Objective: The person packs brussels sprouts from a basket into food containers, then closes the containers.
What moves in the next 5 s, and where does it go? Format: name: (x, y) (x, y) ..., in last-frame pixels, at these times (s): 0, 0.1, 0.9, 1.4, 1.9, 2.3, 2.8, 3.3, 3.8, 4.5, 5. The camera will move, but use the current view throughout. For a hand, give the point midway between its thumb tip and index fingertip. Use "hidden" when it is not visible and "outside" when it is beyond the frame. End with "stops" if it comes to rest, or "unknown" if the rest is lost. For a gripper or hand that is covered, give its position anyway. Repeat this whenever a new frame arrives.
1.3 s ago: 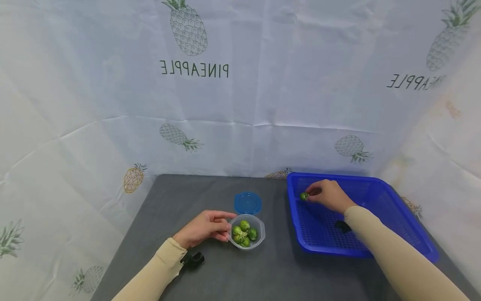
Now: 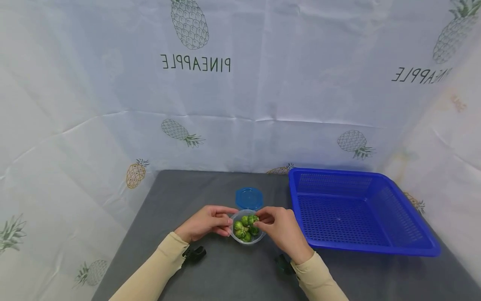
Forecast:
translucent blue container lid: (250, 198) (250, 198) (250, 198) (250, 198) (250, 198) (248, 198) (249, 193) (249, 196) (246, 219) (247, 225) (247, 224)
left hand: (234, 219) (234, 219) (233, 218) (230, 191) (234, 192) (234, 194) (233, 189) (231, 195) (228, 213) (230, 223) (232, 225)
right hand: (254, 222) (254, 224) (256, 201) (263, 190) (263, 191) (262, 191) (262, 188) (265, 192) (261, 222) stops

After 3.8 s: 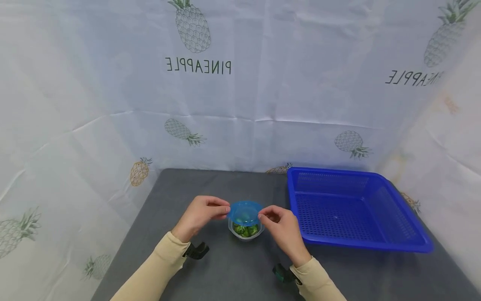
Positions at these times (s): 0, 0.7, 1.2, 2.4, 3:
left hand: (228, 209) (230, 218) (231, 221) (233, 218) (234, 216)

